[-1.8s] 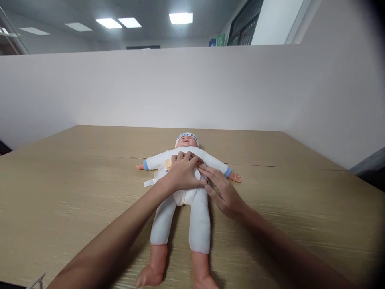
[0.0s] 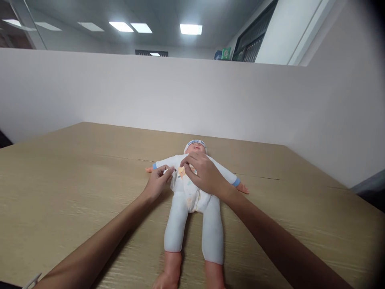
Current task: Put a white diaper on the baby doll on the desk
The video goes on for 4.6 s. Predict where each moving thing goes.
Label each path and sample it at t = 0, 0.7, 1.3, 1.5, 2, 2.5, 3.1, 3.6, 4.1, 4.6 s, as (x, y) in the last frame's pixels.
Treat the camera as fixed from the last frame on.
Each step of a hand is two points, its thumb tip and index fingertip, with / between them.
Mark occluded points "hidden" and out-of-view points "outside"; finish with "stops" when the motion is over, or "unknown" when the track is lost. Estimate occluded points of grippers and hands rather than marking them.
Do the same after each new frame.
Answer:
left hand: (176, 166)/(167, 179) (182, 166)/(180, 171) (184, 185)/(185, 195) (189, 216)/(183, 227) (194, 209)/(182, 210) (192, 206)/(191, 205) (190, 205)/(182, 200) (190, 201)/(183, 193) (193, 202)/(188, 197) (187, 192)/(185, 196)
right hand: (186, 165)/(182, 168) (186, 168)/(194, 174) (200, 190)/(206, 194) (203, 243)/(204, 244) (204, 214)/(205, 219) (204, 219)/(199, 211) (203, 216)/(204, 204) (202, 218)/(201, 210) (197, 222)/(200, 206) (208, 203)/(215, 205)

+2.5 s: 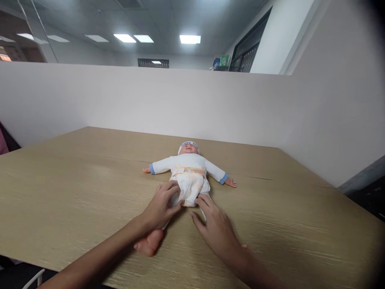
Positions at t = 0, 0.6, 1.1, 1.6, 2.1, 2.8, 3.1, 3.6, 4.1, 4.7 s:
left hand: (184, 200)/(183, 199) (182, 199)/(175, 195) (182, 196)/(176, 189) (184, 196)/(181, 192) (179, 187)/(178, 191) (178, 184)/(176, 190) (178, 185)/(176, 189) (172, 181)/(168, 179) (181, 170)/(180, 173) (174, 168)/(177, 162)
right hand: (195, 211)/(191, 205) (194, 209)/(195, 199) (193, 210)/(192, 204) (188, 214)/(192, 200) (198, 197)/(205, 199) (195, 198)/(194, 199) (195, 199)/(199, 206) (203, 193)/(206, 199) (203, 174)/(202, 173) (208, 176)/(205, 171)

